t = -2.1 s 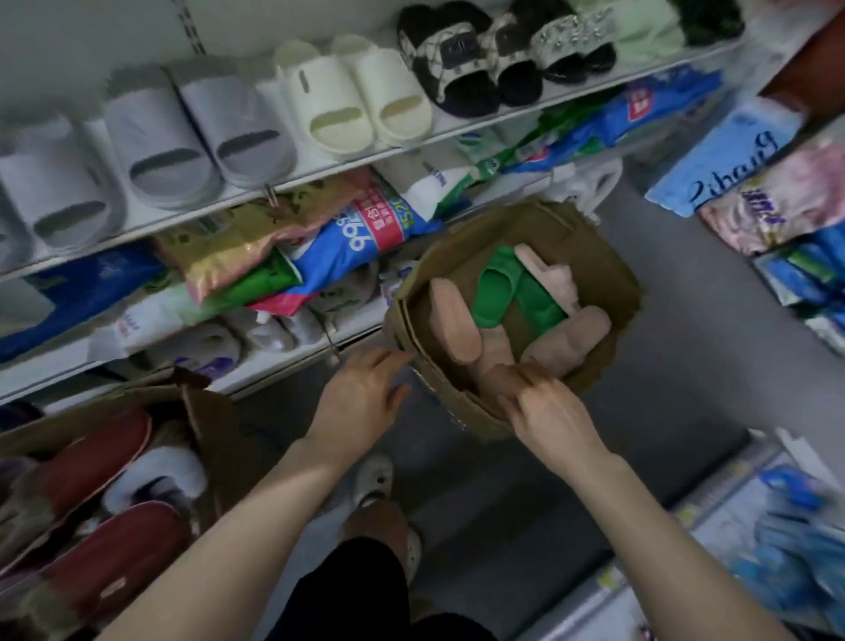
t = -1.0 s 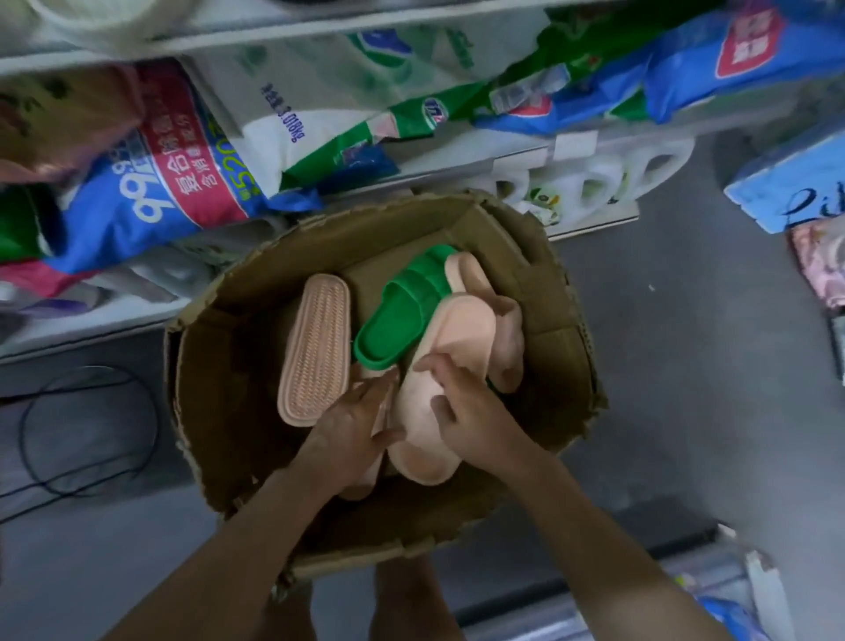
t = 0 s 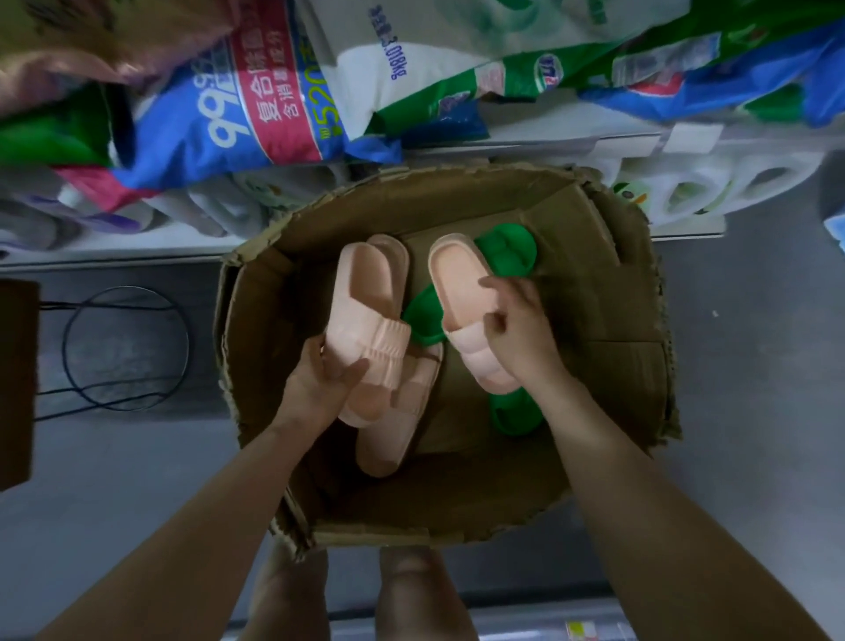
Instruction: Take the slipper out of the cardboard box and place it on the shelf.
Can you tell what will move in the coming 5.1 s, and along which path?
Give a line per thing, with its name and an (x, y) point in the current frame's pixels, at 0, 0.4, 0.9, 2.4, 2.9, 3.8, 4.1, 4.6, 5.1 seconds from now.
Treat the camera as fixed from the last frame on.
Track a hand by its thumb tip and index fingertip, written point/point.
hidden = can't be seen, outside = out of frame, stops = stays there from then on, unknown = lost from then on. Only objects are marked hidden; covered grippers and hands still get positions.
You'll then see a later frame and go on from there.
pink slide slipper: (366, 333) (378, 342) (286, 388) hidden hidden hidden hidden hidden hidden
pink slide slipper: (473, 313) (476, 320) (439, 347) hidden hidden hidden hidden hidden hidden
left hand: (367, 356)/(325, 331) (369, 360)/(336, 319) (265, 420)/(229, 350) unknown
right hand: (486, 312)/(486, 281) (474, 323)/(499, 302) (459, 360)/(479, 306) unknown

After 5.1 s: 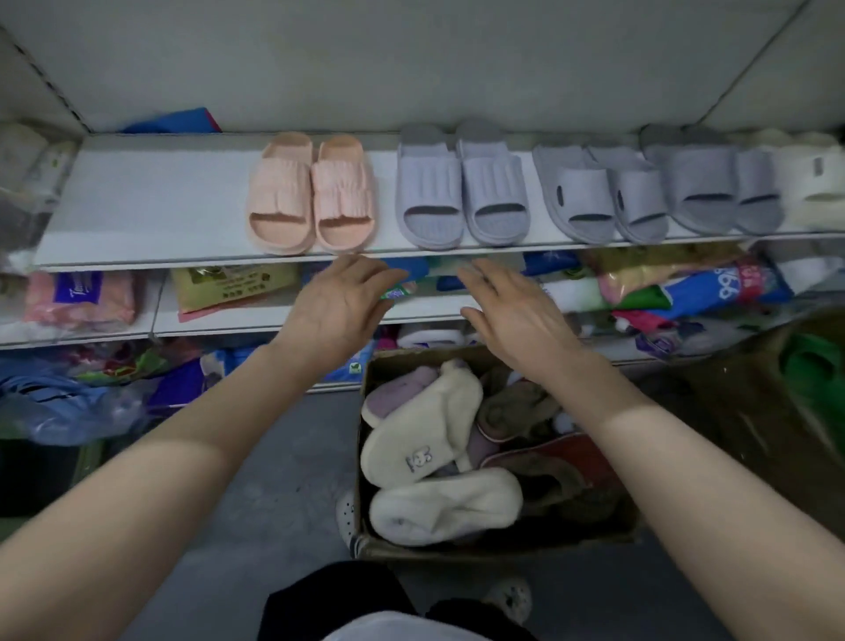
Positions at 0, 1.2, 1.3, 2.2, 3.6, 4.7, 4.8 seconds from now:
pink slide slipper: hidden (839, 389) (839, 389) (792, 386) outside outside outside
pink slide slipper: hidden outside outside (791, 452) (817, 447) outside outside
left hand: (385, 300)/(394, 273) outside outside (794, 409)/(767, 372) (826, 437)/(805, 405) outside outside
right hand: (470, 311)/(472, 281) outside outside (812, 441)/(811, 428) outside outside outside

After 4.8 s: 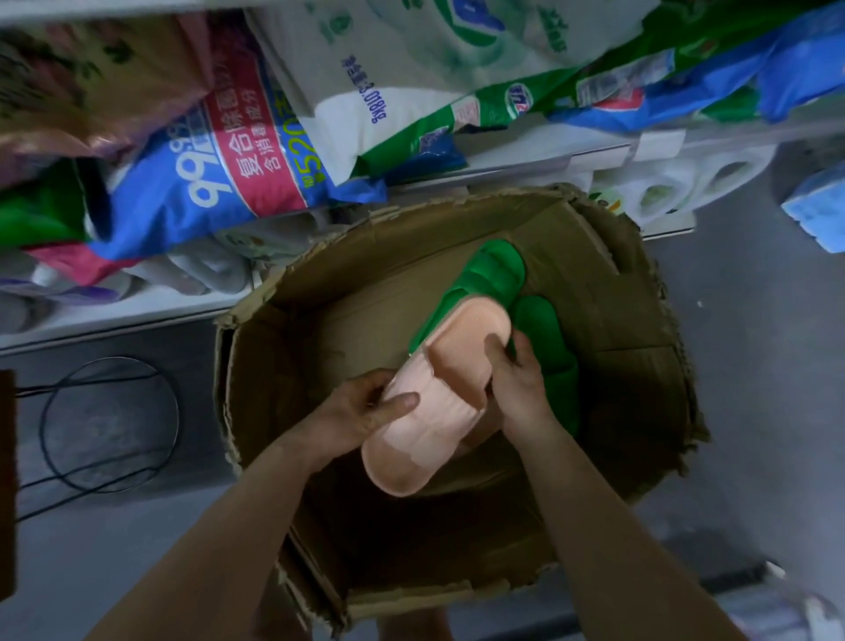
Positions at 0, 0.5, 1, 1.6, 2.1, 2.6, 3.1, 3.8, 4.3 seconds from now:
pink slide slipper: (436, 395) (375, 357) (386, 343) (378, 383) (47, 627) outside hidden hidden hidden
pink slide slipper: (483, 426) (457, 420) (457, 337) (480, 398) outside hidden hidden hidden hidden
left hand: (419, 397)/(414, 383) (361, 370)/(337, 337) (376, 348)/(348, 325) (351, 391)/(328, 354) outside unknown
right hand: (490, 333)/(504, 327) (444, 437)/(463, 408) (452, 360)/(516, 317) (499, 391)/(528, 352) (276, 598)/(324, 471) outside unknown

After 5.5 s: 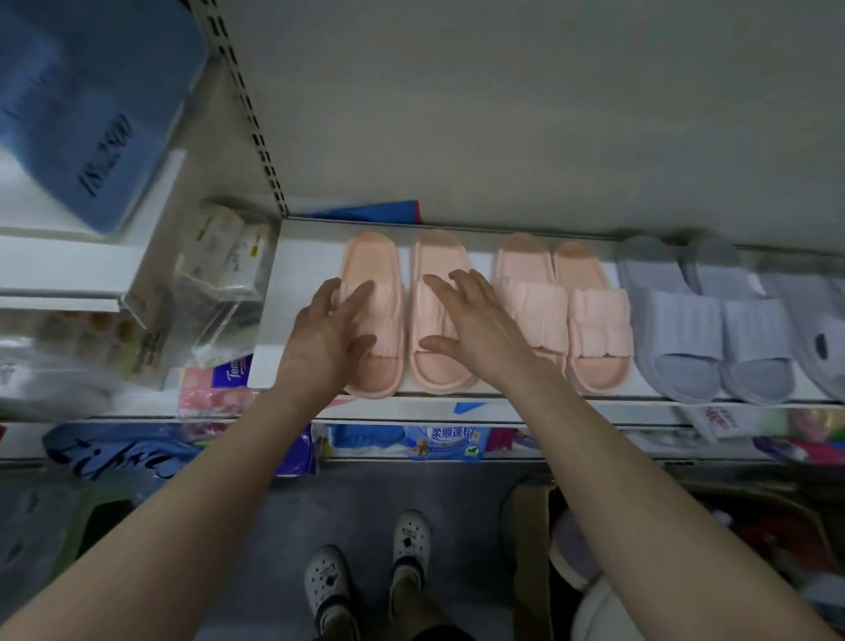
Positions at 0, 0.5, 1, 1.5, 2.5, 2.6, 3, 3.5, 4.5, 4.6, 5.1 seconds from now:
pink slide slipper: (371, 315) (395, 312) (392, 323) stops
pink slide slipper: (442, 312) (460, 307) (460, 316) stops
left hand: (366, 333)/(362, 280) (395, 328)/(389, 277) (431, 433)/(448, 391) outside outside outside outside outside outside outside outside
right hand: (425, 338)/(433, 272) (443, 335)/(448, 270) (524, 460)/(536, 422) outside outside outside outside outside outside outside outside

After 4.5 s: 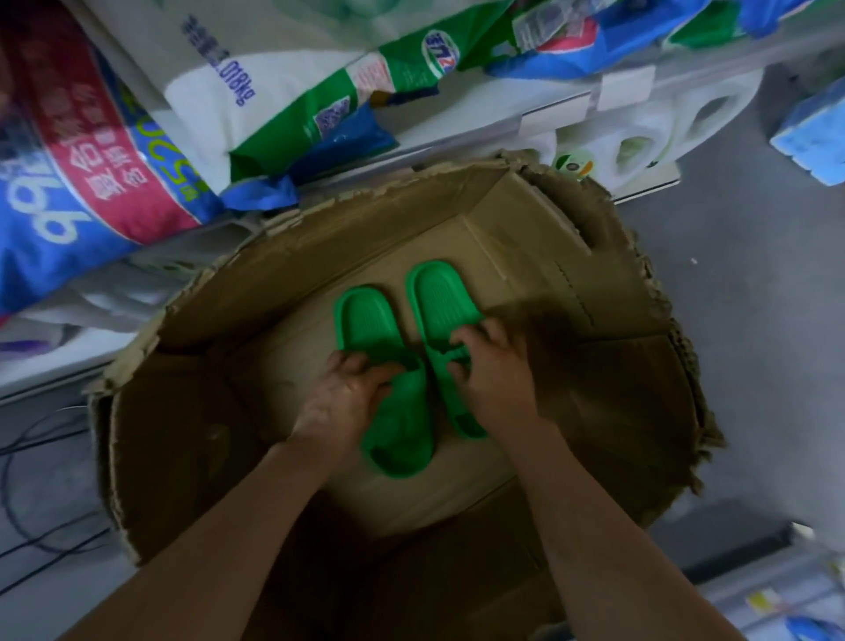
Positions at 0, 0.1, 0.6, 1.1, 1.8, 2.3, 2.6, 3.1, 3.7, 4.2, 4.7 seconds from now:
green slide slipper: (384, 381) (384, 381) (380, 389) (310, 494) hidden hidden hidden hidden hidden hidden hidden
green slide slipper: (450, 346) (451, 348) (457, 364) (456, 428) outside hidden hidden hidden hidden hidden hidden
left hand: (386, 388)/(394, 374) (383, 394)/(385, 353) (376, 415)/(340, 373) (282, 546)/(242, 453) unknown
right hand: (450, 369)/(450, 343) (449, 365)/(469, 313) (444, 402)/(485, 365) (471, 512)/(508, 429) unknown

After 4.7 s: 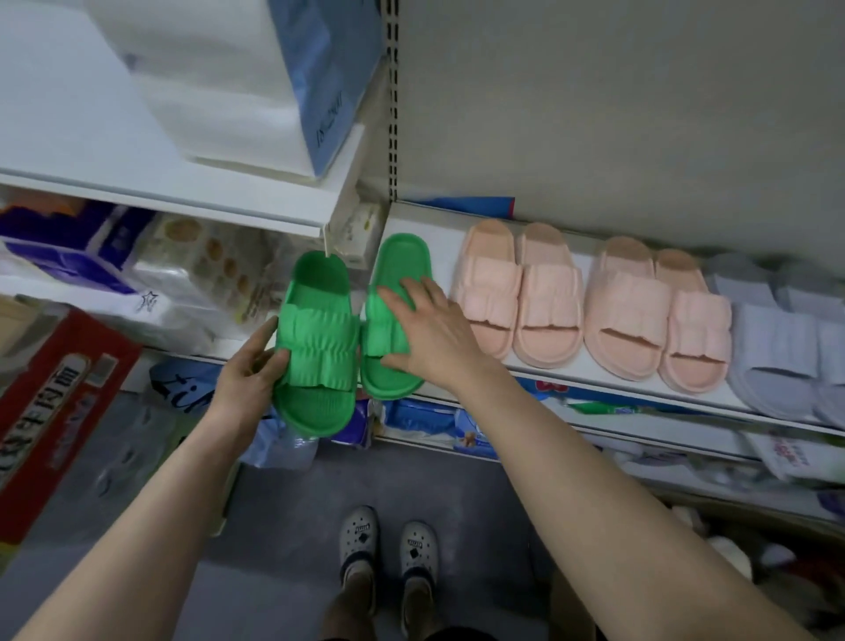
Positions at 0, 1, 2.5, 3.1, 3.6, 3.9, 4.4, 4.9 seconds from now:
green slide slipper: (318, 344) (397, 276) hidden hidden hidden (396, 288) stops
green slide slipper: (396, 316) (457, 287) hidden hidden (461, 289) stops
cream plush bunny slipper: hidden hidden (701, 608) (681, 597) (699, 601) (718, 598) outside hidden
cream plush bunny slipper: hidden hidden outside (732, 618) (772, 632) (827, 633) outside hidden
left hand: (285, 351)/(276, 317) (402, 298)/(393, 246) (668, 624)/(658, 567) (673, 634)/(643, 584) (677, 626)/(658, 568) (681, 630)/(675, 567) outside/(815, 559) unknown
right hand: (385, 357)/(383, 281) (460, 322)/(452, 254) outside outside outside outside outside unknown

